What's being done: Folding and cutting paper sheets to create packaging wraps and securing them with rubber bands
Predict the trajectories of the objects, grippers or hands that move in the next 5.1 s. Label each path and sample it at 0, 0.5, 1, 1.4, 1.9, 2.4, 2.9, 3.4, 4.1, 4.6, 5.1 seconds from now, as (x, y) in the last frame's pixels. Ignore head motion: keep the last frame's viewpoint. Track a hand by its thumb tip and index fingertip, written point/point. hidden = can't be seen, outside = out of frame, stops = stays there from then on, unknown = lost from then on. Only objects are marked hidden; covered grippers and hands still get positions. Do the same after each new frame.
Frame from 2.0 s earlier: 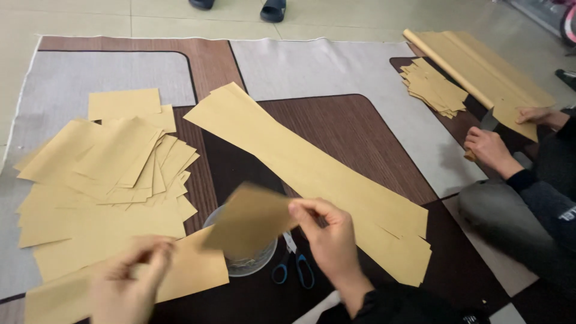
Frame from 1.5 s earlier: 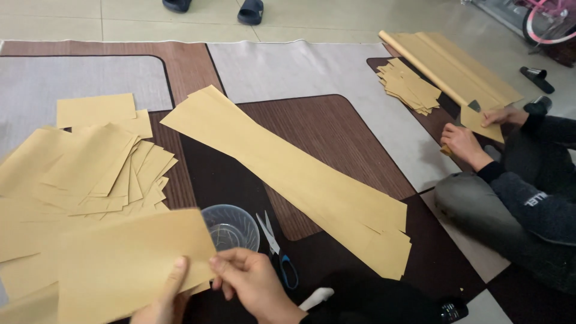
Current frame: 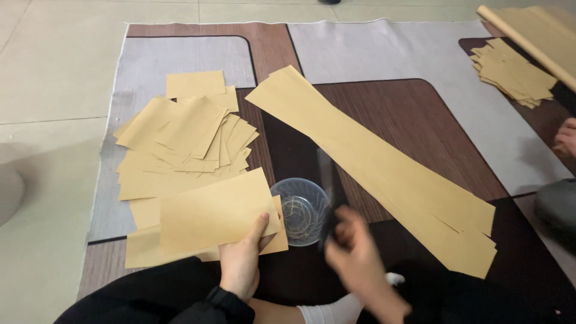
blue-and-black scissors: (330, 209) (287, 252) (288, 249) (288, 247) (288, 247) (288, 246) (290, 245) (293, 244) (295, 240) stops
folded kraft paper sheet: (218, 212) (217, 209) (217, 209) (216, 209) (214, 211) (213, 211) (220, 207) (227, 207) (235, 209) (240, 211) (240, 211)
left hand: (263, 218)/(257, 213) (258, 216)/(254, 206) (259, 214)/(257, 207) (258, 214)/(254, 208) (255, 213)/(250, 206) (254, 213)/(251, 207) (260, 216)/(257, 207) (265, 218)/(266, 211) (269, 221)/(270, 220) (274, 225)/(275, 225) (275, 226)/(276, 226)
right hand: (328, 246)/(342, 211) (279, 293)/(291, 251) (280, 289)/(290, 249) (282, 287)/(291, 249) (284, 286)/(293, 250) (283, 288)/(293, 251) (286, 284)/(292, 249) (287, 281)/(296, 248) (288, 277)/(297, 245) (289, 274)/(301, 245) (290, 273)/(301, 247)

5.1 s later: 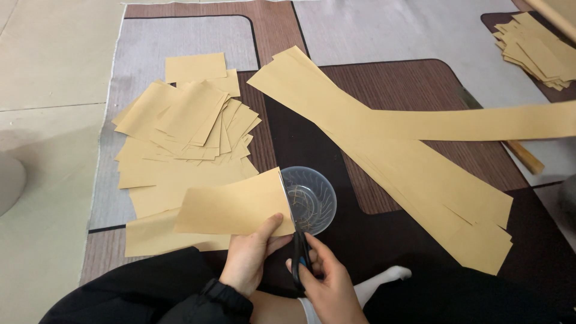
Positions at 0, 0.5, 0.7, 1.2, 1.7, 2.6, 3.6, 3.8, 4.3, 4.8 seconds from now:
blue-and-black scissors: (298, 234) (302, 232) (302, 232) (303, 233) (333, 205) (329, 227) stops
folded kraft paper sheet: (236, 205) (242, 208) (242, 208) (244, 211) (211, 160) (187, 114) stops
medium kraft paper strip: (200, 239) (200, 239) (200, 239) (200, 239) (200, 239) (144, 235) (286, 241) (284, 245) (277, 254) (268, 248)
left hand: (275, 219)/(278, 218) (280, 222)/(279, 222) (281, 223)/(282, 226) (282, 226)/(279, 225) (234, 171)/(232, 178) (233, 197)/(231, 191) (281, 222)/(281, 215) (281, 222)/(274, 200) (276, 211)/(273, 227) (259, 206)/(266, 203)
right hand: (293, 265)/(305, 238) (296, 262)/(305, 235) (299, 263)/(306, 235) (300, 260)/(305, 237) (334, 227)/(340, 211) (331, 219)/(327, 209) (338, 206)/(320, 209) (352, 193)/(326, 196) (318, 213)/(325, 187) (313, 215)/(324, 186)

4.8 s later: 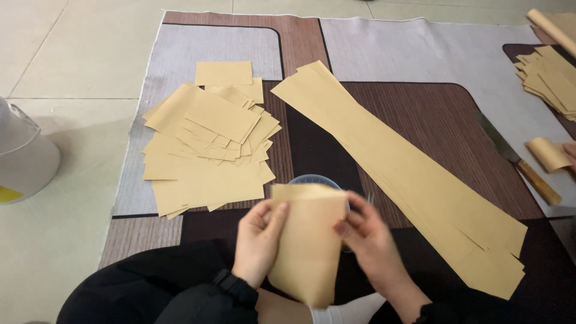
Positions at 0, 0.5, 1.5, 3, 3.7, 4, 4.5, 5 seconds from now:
medium kraft paper strip: (308, 243) (278, 224) (263, 206) (320, 241) (316, 242) (315, 241) (317, 242) (327, 240)
left hand: (283, 209)/(289, 207) (252, 206)/(260, 205) (235, 182)/(271, 188) (302, 235)/(310, 216) (301, 230)/(306, 218) (300, 229)/(305, 218) (299, 232)/(305, 223) (301, 243)/(304, 234)
right hand: (336, 222)/(345, 196) (296, 274)/(298, 238) (312, 250)/(304, 246) (348, 214)/(344, 210) (350, 215)/(348, 215) (351, 216)/(348, 215) (355, 215)/(352, 216) (366, 211)/(363, 208)

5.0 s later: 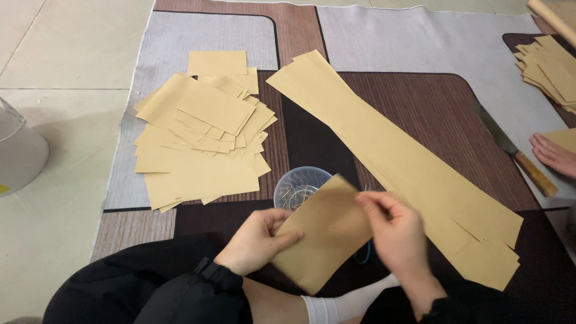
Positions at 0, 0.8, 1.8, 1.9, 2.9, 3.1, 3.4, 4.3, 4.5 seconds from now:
medium kraft paper strip: (324, 234) (308, 223) (300, 247) (301, 246) (319, 240) (321, 219) (318, 174) (239, 198) (237, 195)
left hand: (298, 237)/(301, 227) (258, 193)/(256, 191) (299, 229)/(299, 227) (292, 225)/(293, 222) (274, 213)/(276, 214) (267, 204)/(269, 200) (289, 217)/(299, 248) (281, 212)/(278, 204) (280, 212)/(276, 203)
right hand: (364, 205)/(362, 202) (352, 216)/(363, 201) (330, 226)/(332, 223) (342, 221)/(343, 219) (345, 221)/(350, 221) (369, 210)/(370, 209) (372, 197)/(361, 195) (347, 236)/(362, 235) (352, 229)/(367, 234)

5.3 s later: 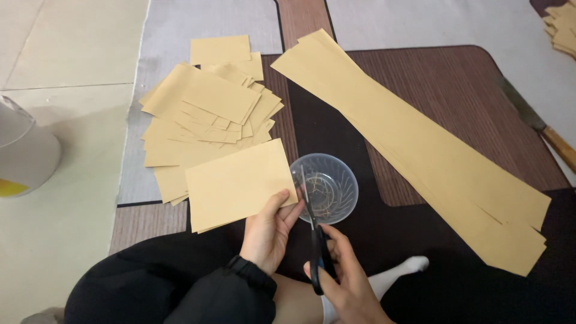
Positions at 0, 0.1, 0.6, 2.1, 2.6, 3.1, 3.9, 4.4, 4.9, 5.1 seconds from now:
blue-and-black scissors: (315, 230) (310, 231) (312, 228) (318, 228) (318, 226) (321, 224) (326, 220) stops
medium kraft paper strip: (241, 184) (242, 183) (245, 181) (248, 183) (250, 185) (259, 188) (264, 189) (265, 189) (272, 192) (272, 192)
left hand: (283, 195)/(285, 183) (285, 195)/(287, 183) (288, 194)/(292, 183) (294, 199)/(296, 186) (295, 200)/(296, 186) (300, 204)/(303, 192) (306, 209)/(310, 196) (307, 210)/(312, 197) (313, 214)/(314, 202) (313, 214)/(315, 202)
right hand: (310, 269)/(319, 228) (306, 270)/(316, 228) (303, 269)/(317, 228) (310, 267)/(321, 230) (312, 265)/(323, 231) (315, 261)/(322, 229) (320, 254)/(326, 227) (322, 256)/(328, 227) (324, 249)/(330, 224) (327, 249)/(330, 223)

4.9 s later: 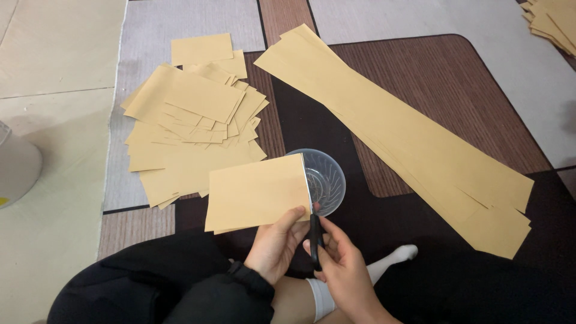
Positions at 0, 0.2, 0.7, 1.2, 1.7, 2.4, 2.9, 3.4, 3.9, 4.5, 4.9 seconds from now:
blue-and-black scissors: (314, 216) (314, 216) (316, 216) (320, 219) (364, 176) stops
medium kraft paper strip: (258, 193) (259, 192) (261, 195) (188, 168) (211, 171) stops
long kraft paper strip: (388, 141) (388, 141) (388, 141) (388, 141) (388, 141) (388, 141) (388, 141) (391, 130) (403, 128) (410, 145) (387, 147)
left hand: (297, 212)/(299, 200) (298, 212)/(300, 200) (300, 214)/(302, 202) (229, 165)/(238, 167) (246, 182)/(253, 178) (239, 178)/(248, 175) (246, 175)/(255, 173) (256, 171)/(264, 171) (296, 189)/(301, 185) (441, 253)/(433, 246) (397, 201)/(396, 201)
right hand: (311, 246)/(317, 221) (314, 246)/(317, 220) (314, 243)/(319, 220) (325, 232)/(314, 229) (360, 184)/(357, 180) (377, 179)/(377, 186) (402, 140)/(410, 129) (394, 140)/(398, 143) (390, 139)/(399, 144) (397, 148)/(399, 154) (386, 164)/(391, 163)

